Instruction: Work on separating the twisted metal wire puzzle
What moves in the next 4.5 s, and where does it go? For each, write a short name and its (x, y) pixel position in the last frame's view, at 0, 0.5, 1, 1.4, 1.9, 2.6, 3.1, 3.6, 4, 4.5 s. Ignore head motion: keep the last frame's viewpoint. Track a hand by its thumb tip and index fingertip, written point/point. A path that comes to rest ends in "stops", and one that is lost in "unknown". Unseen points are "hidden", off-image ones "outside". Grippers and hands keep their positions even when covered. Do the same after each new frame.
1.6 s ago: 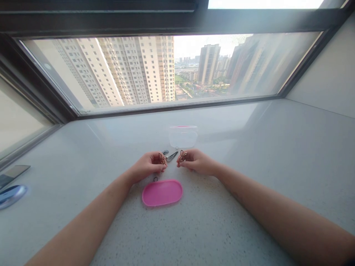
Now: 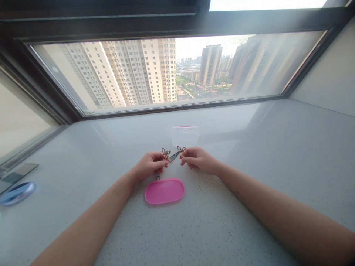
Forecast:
left hand: (169, 163)/(170, 163) (169, 162)/(168, 163) (169, 162)/(168, 162) (168, 161)/(168, 160) (167, 161)/(167, 149) stops
right hand: (183, 160)/(181, 159) (183, 162)/(182, 160) (183, 160)/(182, 159) (183, 160)/(183, 157) (185, 163)/(179, 150) stops

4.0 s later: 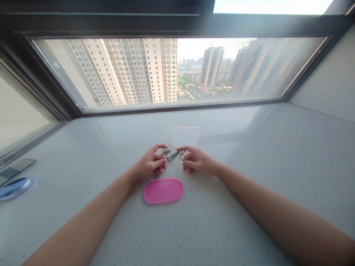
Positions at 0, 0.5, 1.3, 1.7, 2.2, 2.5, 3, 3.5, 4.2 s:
left hand: (168, 160)/(168, 149) (168, 160)/(167, 148) (167, 159)/(167, 148) (167, 159)/(166, 146) (168, 162)/(166, 160) stops
right hand: (184, 164)/(178, 152) (183, 164)/(178, 151) (183, 163)/(177, 149) (182, 163)/(177, 150) (182, 163)/(179, 155) (183, 165)/(180, 163) stops

